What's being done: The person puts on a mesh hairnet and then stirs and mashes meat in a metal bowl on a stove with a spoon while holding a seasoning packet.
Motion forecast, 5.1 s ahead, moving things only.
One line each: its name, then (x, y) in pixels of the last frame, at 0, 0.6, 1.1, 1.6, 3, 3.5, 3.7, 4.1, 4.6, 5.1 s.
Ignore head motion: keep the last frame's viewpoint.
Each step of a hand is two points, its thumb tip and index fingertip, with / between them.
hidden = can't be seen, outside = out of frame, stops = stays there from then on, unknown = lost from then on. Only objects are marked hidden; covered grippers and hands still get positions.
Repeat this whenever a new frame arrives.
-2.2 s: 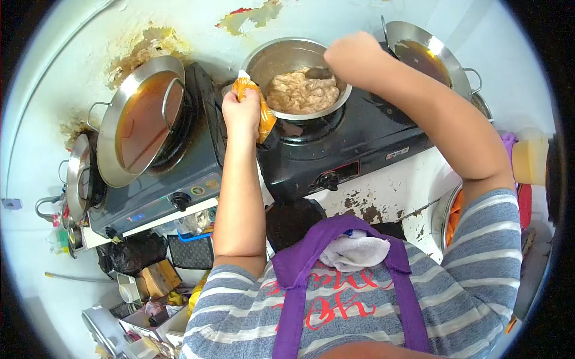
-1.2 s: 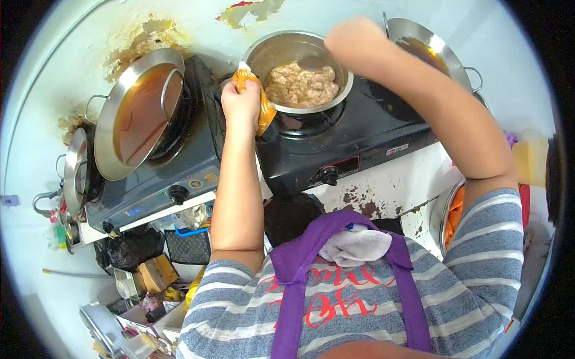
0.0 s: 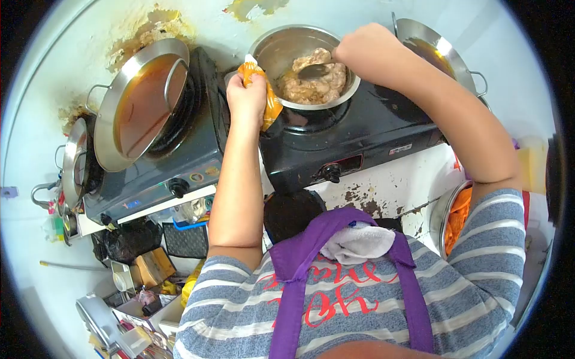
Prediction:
metal spoon: (318, 70) (323, 84) (316, 72) (311, 87) (333, 77) (315, 43) (322, 34) (288, 64) (309, 72) (317, 71)
right hand: (356, 58)/(356, 60) (353, 74)/(355, 75) (344, 56)/(346, 56) (348, 74)/(346, 74) (359, 51)/(359, 48) (339, 38)/(339, 37) (346, 27)/(346, 25) (314, 49)/(310, 50) (347, 59)/(347, 59) (346, 67)/(347, 65)

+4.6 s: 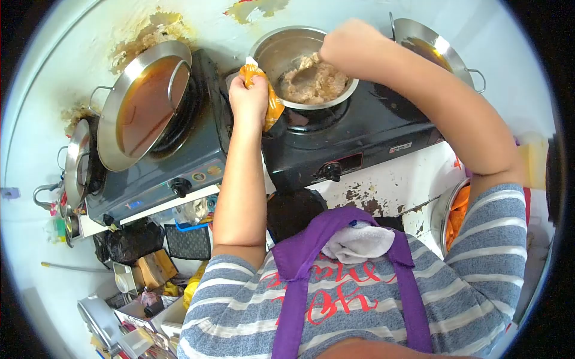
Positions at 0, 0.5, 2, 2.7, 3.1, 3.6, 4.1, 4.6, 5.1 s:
metal spoon: (308, 72) (316, 71) (306, 76) (318, 69) (311, 76) (317, 92) (291, 68) (309, 61) (341, 60)
right hand: (344, 58)/(344, 59) (344, 67)/(345, 65) (351, 66)/(350, 66) (350, 54)/(351, 55) (338, 66)/(339, 65) (337, 76)/(338, 76) (320, 58)/(321, 57) (333, 48)/(334, 45) (351, 47)/(354, 42)

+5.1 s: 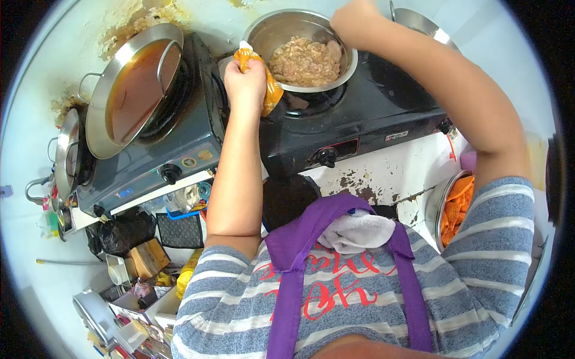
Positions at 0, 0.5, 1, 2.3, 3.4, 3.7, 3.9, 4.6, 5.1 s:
metal spoon: (340, 43) (307, 71) (314, 44) (324, 70) (308, 52) (311, 41) (313, 35) (306, 48) (305, 36)
right hand: (351, 31)/(353, 26) (326, 58)/(343, 56) (341, 39)/(334, 36) (346, 48)/(344, 47) (333, 47)/(329, 44) (335, 34)/(335, 30) (337, 26)/(335, 26) (332, 37)/(332, 35) (323, 30)/(324, 28)

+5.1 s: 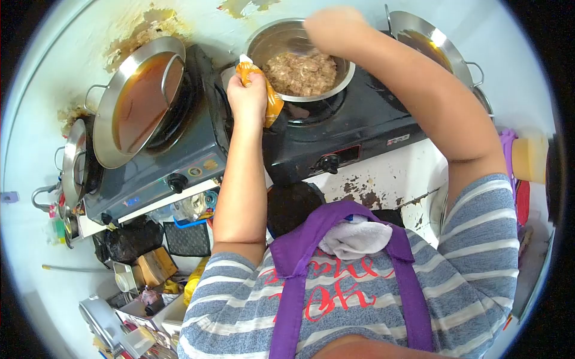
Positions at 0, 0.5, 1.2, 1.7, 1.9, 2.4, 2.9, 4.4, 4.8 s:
metal spoon: (302, 46) (295, 74) (293, 59) (322, 71) (318, 78) (325, 58) (310, 49) (302, 37) (298, 55)
right hand: (318, 39)/(320, 37) (315, 69)/(316, 65) (325, 51)/(325, 53) (342, 54)/(342, 54) (340, 64)/(340, 63) (347, 44)/(348, 43) (340, 39)/(342, 39) (313, 29)/(319, 26) (294, 54)/(294, 51)

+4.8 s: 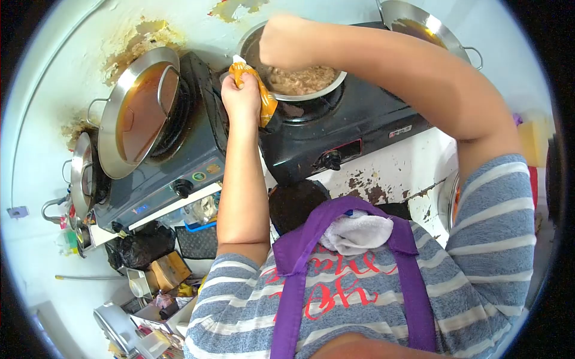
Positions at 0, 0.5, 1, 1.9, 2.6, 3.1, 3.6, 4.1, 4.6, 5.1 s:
metal spoon: (289, 54) (285, 83) (304, 64) (293, 72) (310, 53) (313, 69) (313, 73) (308, 60) (293, 47) (308, 42)
right hand: (283, 54)/(284, 51) (300, 54)/(297, 51) (317, 44)/(320, 40) (325, 50)/(325, 49) (339, 31)/(338, 31) (330, 45)/(331, 44) (332, 53)/(331, 50) (323, 48)/(325, 45) (318, 37)/(320, 35) (330, 42)/(330, 40)

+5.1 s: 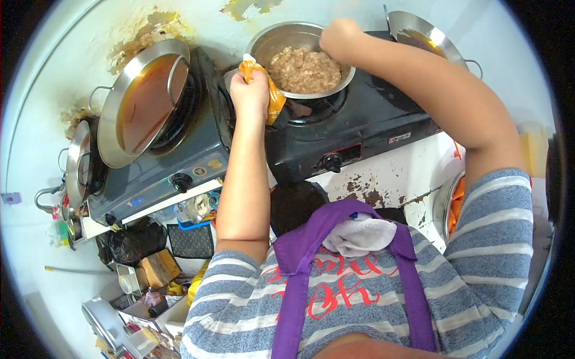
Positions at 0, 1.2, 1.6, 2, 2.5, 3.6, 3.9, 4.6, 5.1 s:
metal spoon: (318, 46) (310, 60) (300, 84) (298, 46) (316, 56) (314, 59) (314, 58) (302, 47) (304, 68)
right hand: (340, 47)/(339, 45) (331, 48)/(332, 46) (310, 68)/(309, 65) (321, 37)/(325, 33) (337, 47)/(337, 43) (329, 43)/(329, 42) (326, 44)/(328, 42) (315, 37)/(318, 37) (324, 45)/(323, 43)

